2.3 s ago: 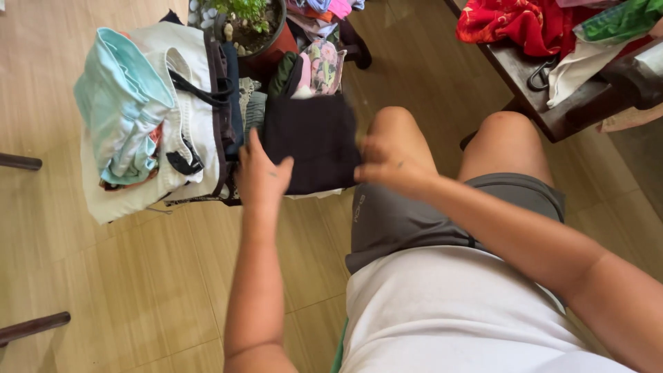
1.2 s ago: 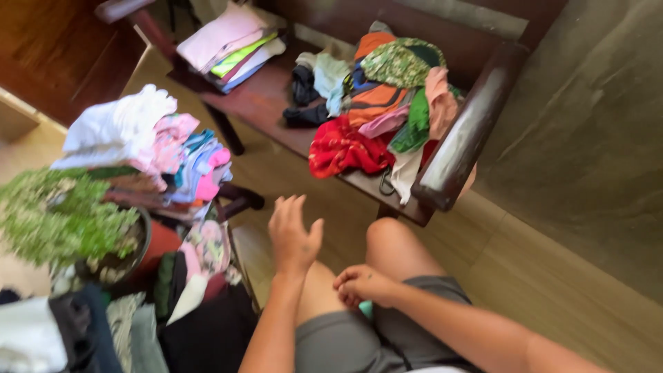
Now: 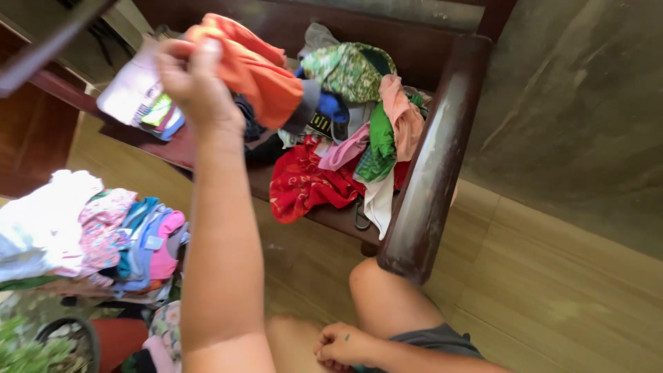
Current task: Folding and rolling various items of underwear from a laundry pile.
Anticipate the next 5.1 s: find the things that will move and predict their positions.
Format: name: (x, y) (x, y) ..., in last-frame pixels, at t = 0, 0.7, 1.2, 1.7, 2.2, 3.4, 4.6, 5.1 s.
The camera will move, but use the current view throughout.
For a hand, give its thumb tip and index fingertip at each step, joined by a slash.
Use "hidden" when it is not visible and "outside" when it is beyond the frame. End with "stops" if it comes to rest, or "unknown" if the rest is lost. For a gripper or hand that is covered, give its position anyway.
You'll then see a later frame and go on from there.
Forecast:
orange briefs with dark trim: (259, 75) outside outside outside outside outside outside outside
left hand: (218, 47)/(196, 48) (263, 338)/(268, 291) outside/(318, 364) outside/(319, 341) outside outside outside (318, 336)/(319, 327)
right hand: (318, 357)/(318, 355) (318, 304)/(317, 287) (352, 313)/(348, 287) (355, 360)/(342, 352) (385, 327)/(366, 317) (425, 282)/(403, 268) outside (461, 296)/(461, 296)

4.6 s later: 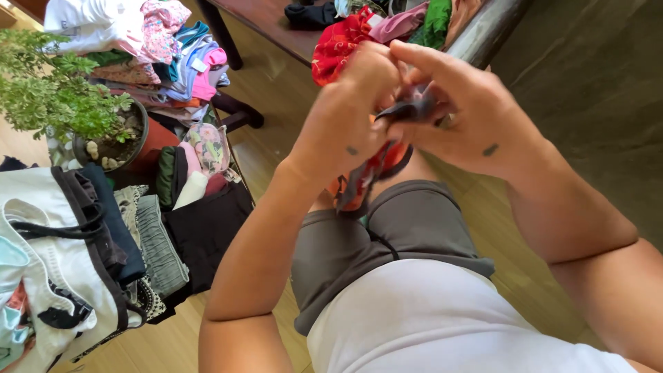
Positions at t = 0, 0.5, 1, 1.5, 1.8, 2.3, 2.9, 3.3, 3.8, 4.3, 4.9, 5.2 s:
orange briefs with dark trim: (373, 161) (442, 125) (417, 147) (409, 175) (423, 135) (424, 140) (414, 180) (419, 186) (415, 185) (419, 189) (419, 186) (418, 182)
left hand: (395, 120)/(394, 102) (357, 158)/(360, 149) (299, 142)/(321, 111) (299, 177)/(311, 155) (298, 157)/(289, 139) (310, 109)/(316, 91) (347, 232)/(347, 224) (356, 240)/(351, 230) (361, 239)/(362, 228) (370, 251)/(375, 239) (353, 219)/(356, 213) (361, 209)/(364, 202)
right hand: (400, 137)/(398, 48) (544, 26)/(546, 20) (556, 91)/(551, 85) (532, 111)/(526, 85) (553, 126)/(565, 116) (552, 83)/(559, 66) (503, 236)/(501, 231) (506, 241)/(505, 235) (480, 224)/(477, 215) (484, 258)/(480, 239) (513, 218)/(504, 214) (507, 203)/(500, 201)

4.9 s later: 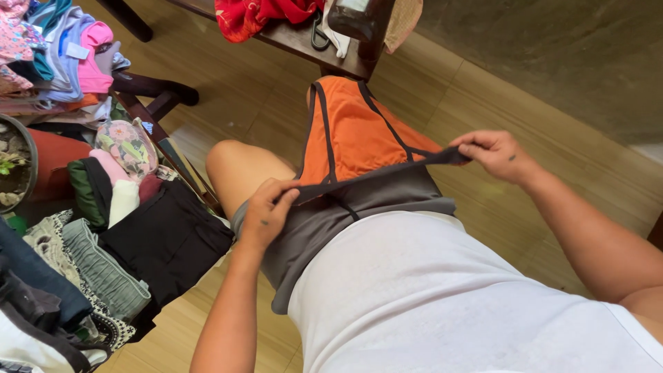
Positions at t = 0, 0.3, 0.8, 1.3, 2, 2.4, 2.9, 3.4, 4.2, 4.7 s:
orange briefs with dark trim: (358, 140) (357, 135) (355, 124) (347, 108) (349, 114) (350, 113) (338, 109) (333, 98) (328, 122) (321, 147)
left hand: (295, 194)/(297, 186) (303, 180)/(304, 172) (359, 172)/(359, 160) (345, 138)/(349, 125) (330, 127)/(326, 124) (326, 121)/(315, 126) (336, 149)/(334, 128) (314, 92)/(308, 81) (276, 110)/(286, 117) (284, 119)/(265, 103)
right hand: (462, 148)/(453, 146) (454, 134)/(447, 134) (402, 165)/(396, 149) (389, 124)/(383, 121) (373, 110)/(372, 104) (384, 93)/(387, 108) (366, 133)/(360, 113) (350, 91)/(348, 86) (322, 90)/(316, 99) (316, 118)/(309, 124)

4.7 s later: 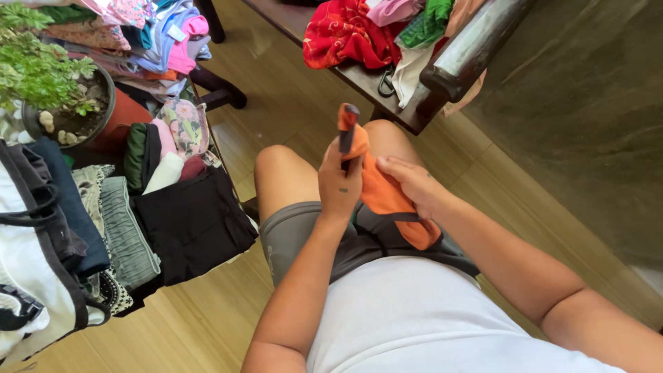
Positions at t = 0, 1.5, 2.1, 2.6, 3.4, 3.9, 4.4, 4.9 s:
orange briefs with dark trim: (380, 186) (394, 194) (392, 194) (368, 169) (366, 156) (372, 160) (367, 178) (365, 157)
left hand: (359, 152)/(347, 134) (375, 160)/(375, 162) (373, 161)/(383, 164) (360, 151)/(353, 144) (365, 160)/(354, 143) (351, 175)/(362, 152) (367, 170)/(355, 159) (376, 163)/(349, 159)
right hand: (383, 160)/(372, 163) (392, 159)/(394, 159) (387, 161)/(392, 160) (384, 183)/(374, 156) (384, 167)/(384, 166) (387, 149)/(381, 147) (375, 164)/(364, 163) (391, 152)/(373, 152)

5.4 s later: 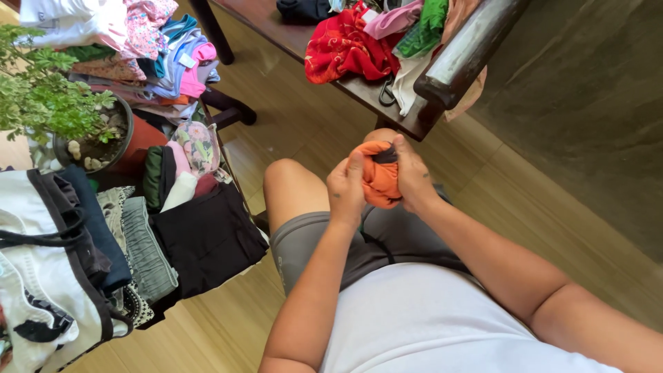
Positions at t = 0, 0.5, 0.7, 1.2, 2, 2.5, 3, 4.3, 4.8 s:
orange briefs with dark trim: (378, 174) (383, 158) (381, 149) (371, 166) (359, 149) (364, 166) (372, 162) (376, 167) (371, 172)
left hand: (361, 152)/(371, 163) (371, 156)/(373, 161) (375, 162)/(380, 168) (357, 156)/(367, 150) (369, 147)/(357, 150) (351, 136)/(352, 141) (363, 135)/(353, 148) (353, 131)/(358, 140) (349, 135)/(350, 156)
right hand: (403, 137)/(381, 146) (393, 137)/(386, 142) (403, 128)/(391, 134) (392, 139)/(371, 150) (384, 149)/(368, 152) (381, 139)/(359, 159) (390, 135)/(360, 146) (393, 136)/(367, 145) (384, 140)/(363, 149)

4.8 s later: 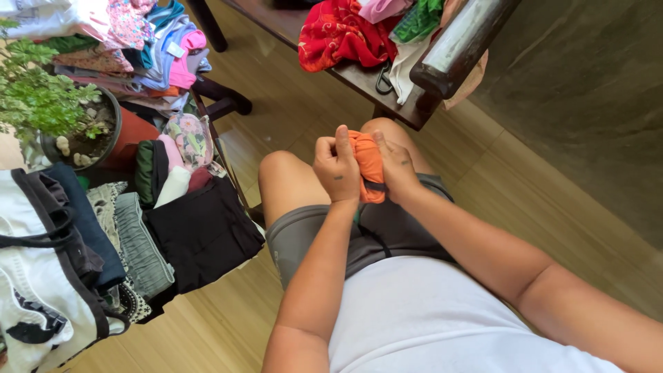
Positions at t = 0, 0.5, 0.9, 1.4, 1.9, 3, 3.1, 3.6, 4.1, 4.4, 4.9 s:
orange briefs with dark trim: (367, 166) (394, 169) (414, 167) (406, 169) (421, 185) (410, 167) (411, 167) (414, 163) (414, 173) (415, 177) (336, 156)
left hand: (344, 128)/(345, 150) (377, 168)/(380, 144) (392, 166)/(395, 146) (376, 156)/(370, 148) (408, 187)/(400, 174) (395, 157)/(382, 154) (397, 158)/(381, 154) (384, 164)/(381, 155) (400, 193)/(393, 169) (404, 191)/(392, 166) (342, 173)/(332, 152)
right hand: (380, 133)/(358, 143) (390, 146)/(373, 163) (410, 156)/(392, 166) (408, 150)/(390, 164) (415, 169)/(400, 181) (430, 175)/(426, 157) (430, 167)/(434, 155) (441, 156)/(449, 150) (436, 185)/(429, 161) (436, 185)/(433, 157) (352, 170)/(344, 141)

